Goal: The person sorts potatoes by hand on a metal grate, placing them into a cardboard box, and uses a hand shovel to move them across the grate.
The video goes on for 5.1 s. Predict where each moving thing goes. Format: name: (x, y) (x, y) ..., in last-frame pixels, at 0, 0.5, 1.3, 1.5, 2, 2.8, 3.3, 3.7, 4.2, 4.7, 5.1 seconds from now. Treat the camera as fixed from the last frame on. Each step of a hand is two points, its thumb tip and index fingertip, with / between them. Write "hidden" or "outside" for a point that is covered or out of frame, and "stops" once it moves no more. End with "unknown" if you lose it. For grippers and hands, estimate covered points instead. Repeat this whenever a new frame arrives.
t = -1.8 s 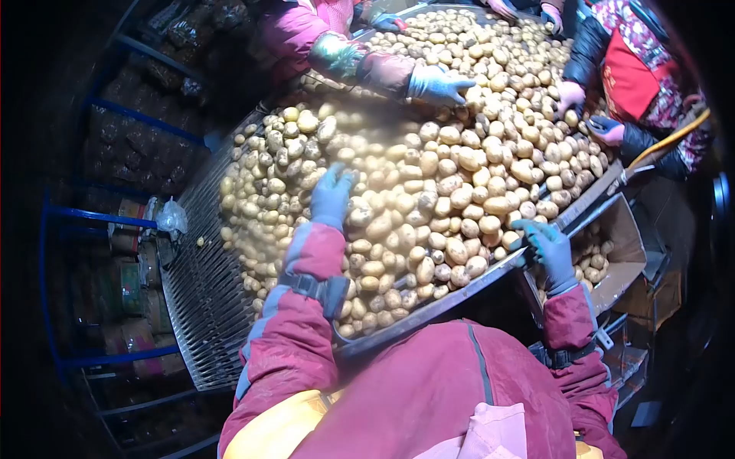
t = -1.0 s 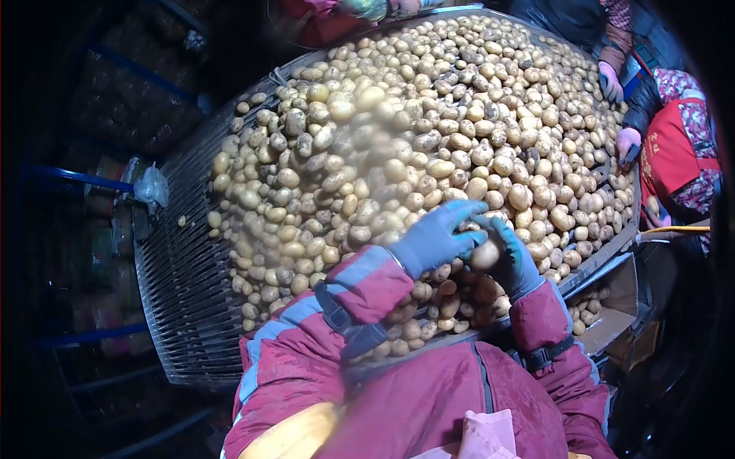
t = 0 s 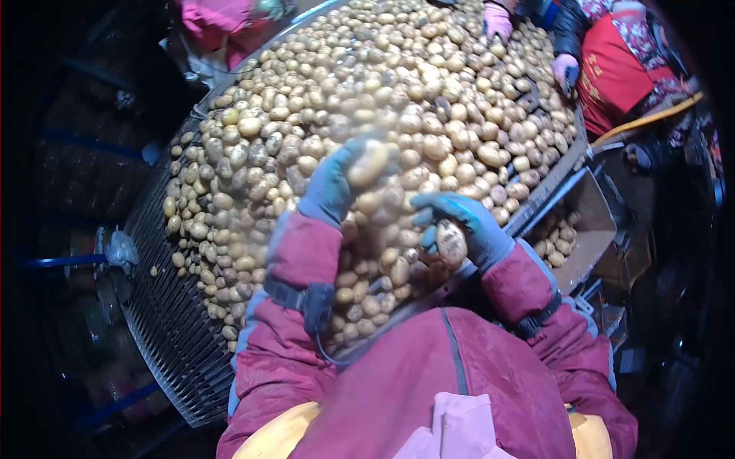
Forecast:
mottled oval potato: (451, 243) (536, 294) hidden hidden hidden hidden hidden hidden hidden hidden hidden
oblong yellow potato: (367, 164) (514, 263) hidden hidden hidden hidden hidden hidden hidden hidden hidden
speckled oval potato: hidden hidden hidden hidden hidden hidden (413, 223) (443, 238) (444, 254) (459, 280) (504, 297)
smooth yellow potato: hidden hidden hidden hidden (249, 125) (249, 125) (249, 125) (270, 128) (303, 135) (434, 241) (460, 277)
left hand: (363, 138)/(386, 135) (498, 234)/(502, 230) (495, 243)/(497, 235) (428, 218)/(429, 201) (343, 126)/(330, 113) (324, 152)/(310, 141) (389, 205)/(398, 195) (256, 125)/(247, 106) (293, 130)/(307, 123) (433, 241)/(442, 224) (455, 261)/(469, 249)
right hand: (441, 193)/(417, 203) (529, 247)/(514, 256) (613, 254)/(606, 243) (553, 220)/(539, 213) (465, 207)/(453, 207) (427, 211)/(417, 215) (400, 200)/(385, 206) (437, 210)/(420, 227) (432, 230)/(415, 230) (442, 250)/(428, 247) (459, 295)/(455, 263)

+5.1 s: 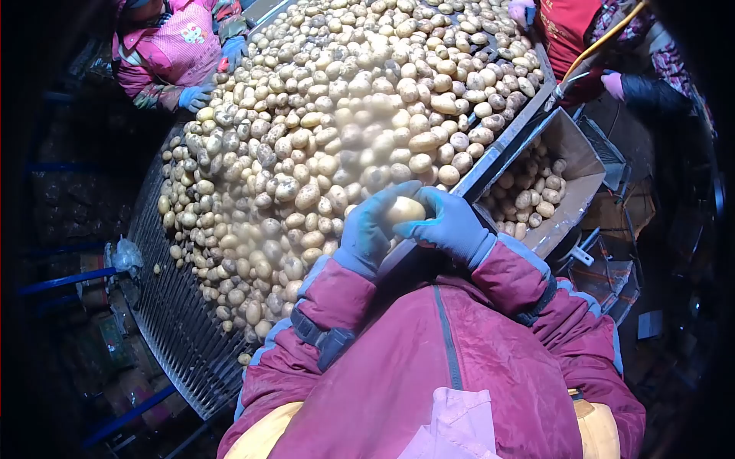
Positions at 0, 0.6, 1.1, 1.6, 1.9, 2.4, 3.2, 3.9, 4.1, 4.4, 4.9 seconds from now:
speckled oval potato: (462, 232) (534, 255) (641, 255) (574, 221) (556, 215) (451, 173) (451, 140) (435, 163) (430, 170) (422, 182) (435, 169)
smooth yellow potato: (403, 211) (532, 217) (669, 238) hidden hidden hidden hidden hidden hidden hidden hidden
pale yellow potato: hidden hidden hidden hidden hidden hidden hidden (403, 156) (394, 172) hidden hidden
left hand: (393, 195)/(411, 184) (454, 255)/(445, 264) (473, 258)/(465, 256) (471, 243)/(468, 239) (431, 233)/(429, 228) (351, 187)/(352, 179) (398, 109)/(404, 93) (391, 147)/(398, 144) (381, 156)/(388, 157) (346, 155)/(359, 167) (389, 154)/(395, 152)
right hand: (401, 228)/(397, 199) (537, 226)/(523, 224) (658, 240)/(643, 229) (584, 208)/(563, 196) (561, 190)/(544, 193) (449, 154)/(447, 143) (460, 128)/(447, 132) (393, 171)/(391, 169) (385, 184)/(385, 187) (415, 142)/(395, 165) (452, 132)/(414, 148)

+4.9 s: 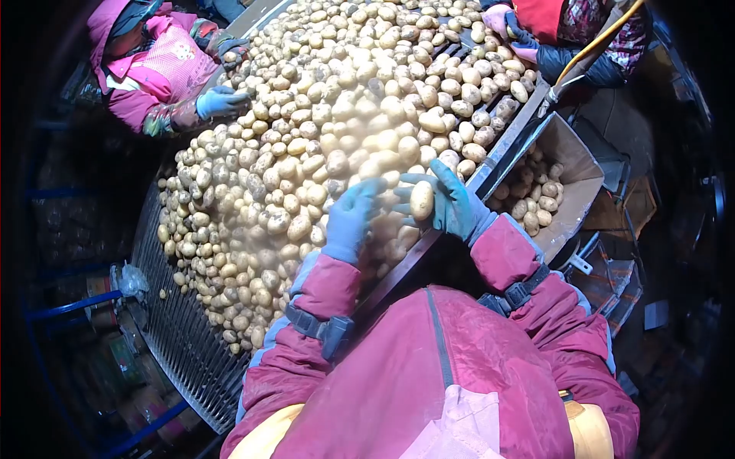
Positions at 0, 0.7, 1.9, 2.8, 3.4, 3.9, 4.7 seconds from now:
pale round potato: hidden (430, 156) (415, 144) hidden hidden hidden hidden
left hand: (374, 188)/(381, 183) (349, 178)/(326, 148) (355, 204)/(355, 190) (416, 228)/(393, 196) (379, 158)/(331, 119) (382, 102)/(349, 72) (477, 100)/(479, 84)
right hand: (436, 161)/(399, 178) (427, 163)/(429, 142) (414, 134)/(409, 138) (535, 183)/(533, 170) (477, 127)/(487, 107) (471, 130)/(481, 111) (478, 139)/(485, 122)

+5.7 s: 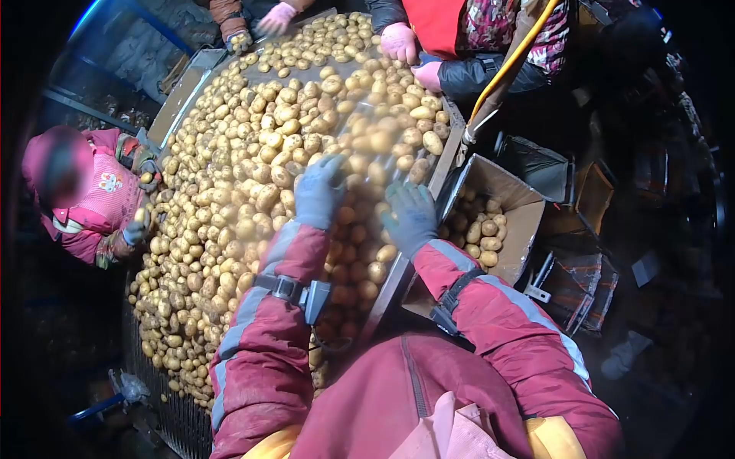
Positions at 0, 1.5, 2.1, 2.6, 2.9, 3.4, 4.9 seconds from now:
round tan potato: hidden (386, 145) (471, 203) hidden hidden hidden hidden
left hand: (345, 174)/(345, 158) (382, 136)/(391, 138) (450, 177)/(446, 166) (303, 183)/(269, 166) (356, 170)/(330, 141) (280, 309)/(234, 295) (246, 185)/(245, 173)

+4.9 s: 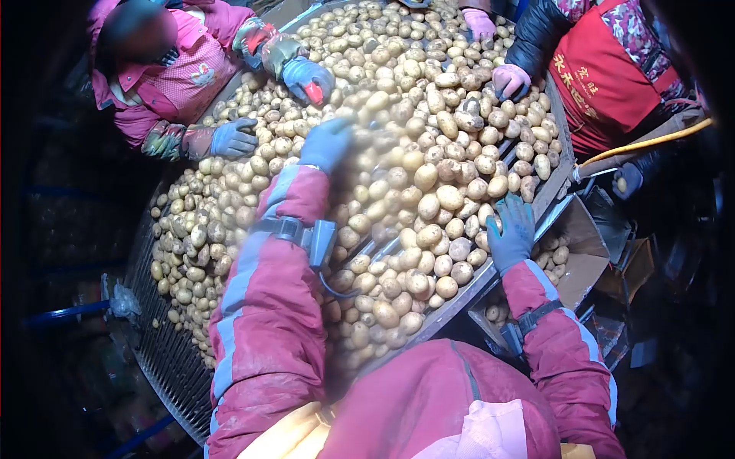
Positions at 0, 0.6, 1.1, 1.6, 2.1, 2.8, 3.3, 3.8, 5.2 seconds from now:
pale oval potato: hidden hidden hidden (364, 163) (424, 296) hidden hidden hidden hidden
left hand: (353, 133)/(354, 119) (366, 150)/(348, 135) (363, 150)/(350, 131) (355, 168)/(361, 147) (416, 280)/(439, 274) (310, 280)/(278, 260) (320, 312)/(277, 284) (382, 277)/(351, 242) (336, 286)/(315, 270)
right hand: (491, 219)/(501, 205) (492, 218)/(501, 204) (491, 218)/(501, 203) (493, 218)/(502, 206) (481, 323)/(483, 304) (450, 342)/(446, 338) (369, 368)/(357, 354) (373, 316)/(367, 309) (397, 321)/(388, 319)

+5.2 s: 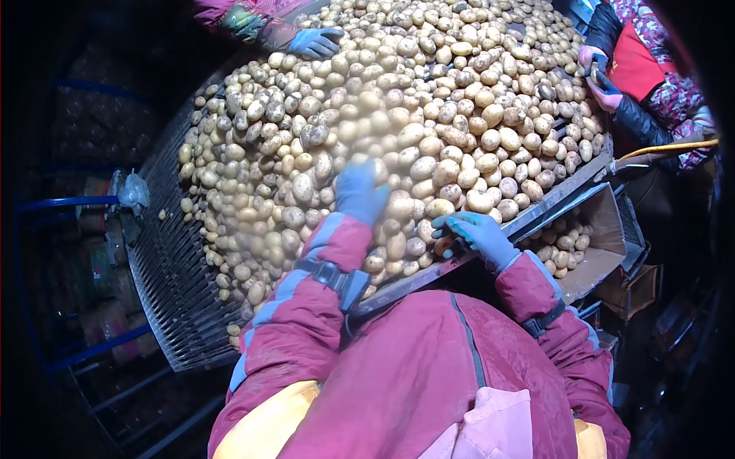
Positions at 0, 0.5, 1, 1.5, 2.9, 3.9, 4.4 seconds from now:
beige oval potato: hidden hidden (387, 189) (470, 247) (465, 259) (565, 285) (503, 267)
left hand: (390, 184)/(374, 164) (397, 179)/(384, 154) (387, 192)/(395, 173) (379, 231)/(371, 198) (399, 205)/(404, 191) (418, 273)/(412, 248) (341, 279)/(313, 249)
right hand: (451, 222)/(439, 223) (443, 221)/(432, 224) (431, 222)/(418, 213) (460, 222)/(445, 228) (462, 228)/(444, 226) (586, 260)/(559, 257) (522, 243)/(499, 238)

